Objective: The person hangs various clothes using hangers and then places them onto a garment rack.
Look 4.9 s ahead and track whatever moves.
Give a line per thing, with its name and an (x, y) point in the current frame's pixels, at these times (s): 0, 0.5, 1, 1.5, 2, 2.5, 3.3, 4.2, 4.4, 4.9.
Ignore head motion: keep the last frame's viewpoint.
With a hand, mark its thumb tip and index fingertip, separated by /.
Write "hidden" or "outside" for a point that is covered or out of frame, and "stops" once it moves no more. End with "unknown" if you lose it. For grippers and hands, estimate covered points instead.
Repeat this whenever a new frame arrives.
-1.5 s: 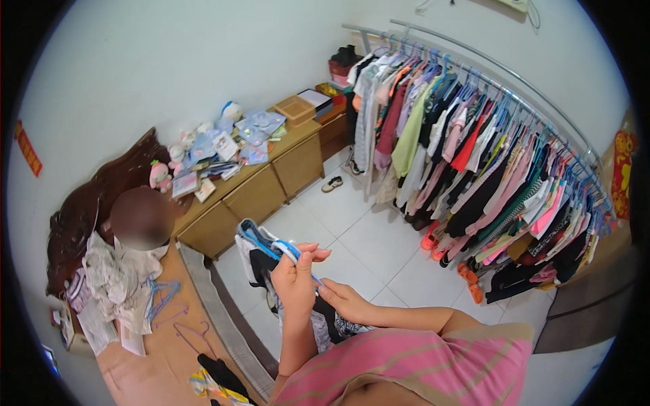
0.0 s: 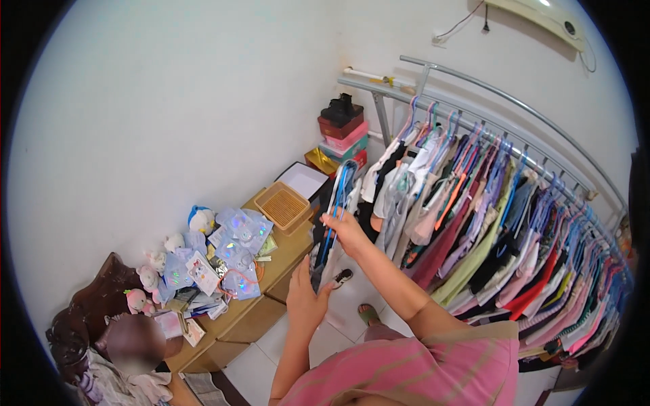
bunch of clothes on blue and white hangers: (330, 231) (362, 152) (374, 152) (381, 146) (360, 166) (353, 212) hidden hidden hidden hidden
left hand: (330, 284)/(306, 257) (349, 174)/(338, 153) (361, 177)/(356, 166) (370, 169)/(359, 158) (363, 205)/(349, 190) (307, 315)/(288, 311) outside unknown
right hand: (325, 215)/(324, 216) (368, 122)/(368, 126) (383, 121)/(378, 125) (391, 113)/(390, 116) (367, 143)/(370, 131) (289, 273)/(281, 271) outside unknown

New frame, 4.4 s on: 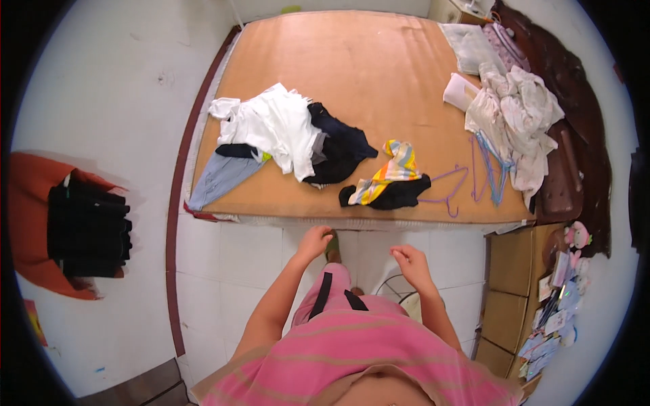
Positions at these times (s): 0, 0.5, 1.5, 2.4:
left hand: (331, 237)/(330, 229) (323, 185)/(317, 181) (356, 165)/(357, 152) (365, 172)/(368, 165)
right hand: (396, 253)/(393, 251) (382, 234)/(382, 233) (426, 233)/(425, 233) (411, 244)/(410, 244)

